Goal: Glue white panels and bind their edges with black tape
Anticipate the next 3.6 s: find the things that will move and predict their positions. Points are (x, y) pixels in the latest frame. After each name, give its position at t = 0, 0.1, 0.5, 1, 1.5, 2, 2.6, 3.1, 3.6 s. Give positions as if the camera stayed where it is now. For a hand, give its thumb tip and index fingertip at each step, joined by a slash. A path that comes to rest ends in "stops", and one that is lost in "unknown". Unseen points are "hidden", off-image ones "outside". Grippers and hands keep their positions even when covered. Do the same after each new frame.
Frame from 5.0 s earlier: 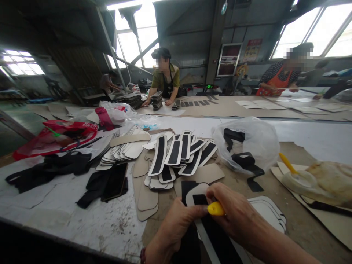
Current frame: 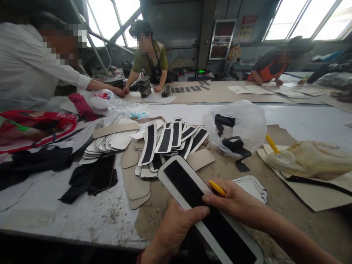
yellow-handled glue brush: (218, 189) (216, 189) (216, 188) (215, 182) (211, 180) (233, 180) (260, 205) (270, 199) (308, 244)
white panel with black stripe: (208, 210) (209, 210) (210, 211) (211, 212) (212, 216) (204, 212) (196, 198) (208, 199) (224, 207)
bunch of black tape strips: (190, 246) (189, 244) (191, 242) (192, 244) (174, 220) (190, 236) (178, 230) (168, 226) (156, 223)
left hand: (210, 208)/(207, 189) (211, 209)/(208, 189) (210, 208)/(208, 190) (214, 213)/(211, 192) (219, 226)/(215, 200) (199, 195)/(199, 192) unknown
right hand: (203, 198)/(211, 203) (204, 196)/(209, 203) (203, 194)/(210, 201) (200, 188)/(213, 195) (197, 190)/(203, 192) (218, 183)/(223, 191) (237, 204)/(233, 208) (248, 193)/(245, 199) (289, 213)/(266, 197)

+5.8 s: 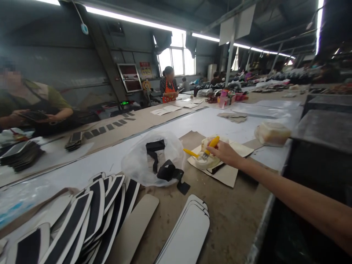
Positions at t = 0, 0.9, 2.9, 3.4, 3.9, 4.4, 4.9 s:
yellow-handled glue brush: (211, 147) (222, 153) outside outside outside outside outside
right hand: (207, 147)/(208, 148) (212, 155)/(215, 156) outside unknown

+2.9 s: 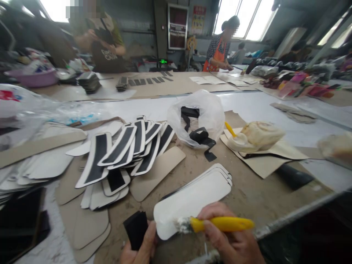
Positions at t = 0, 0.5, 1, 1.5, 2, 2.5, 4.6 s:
yellow-handled glue brush: (215, 224) (207, 224) (199, 223) (232, 225) (185, 202) (173, 200) (229, 174)
single black tape strip: hidden hidden (168, 214) (207, 206) (202, 219) (198, 212) (190, 205)
bunch of black tape strips: hidden hidden outside outside (140, 235) (144, 229) (144, 225)

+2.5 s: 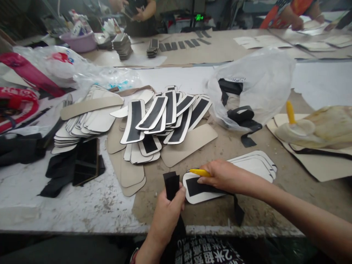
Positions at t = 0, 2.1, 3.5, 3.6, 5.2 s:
yellow-handled glue brush: (201, 172) (271, 164) (298, 182) (301, 184) outside
white rounded panel: (225, 180) (218, 181) (221, 183) (222, 184) (168, 114)
single black tape strip: (223, 189) (210, 181) (219, 180) (220, 181) (168, 114)
bunch of black tape strips: (172, 188) (173, 185) (157, 193) (157, 193) hidden
left hand: (185, 186)/(184, 191) (192, 187)/(181, 202) (175, 191)/(170, 194) (174, 191)/(169, 195) unknown
right hand: (200, 181)/(204, 183) (267, 164)/(270, 168) unknown

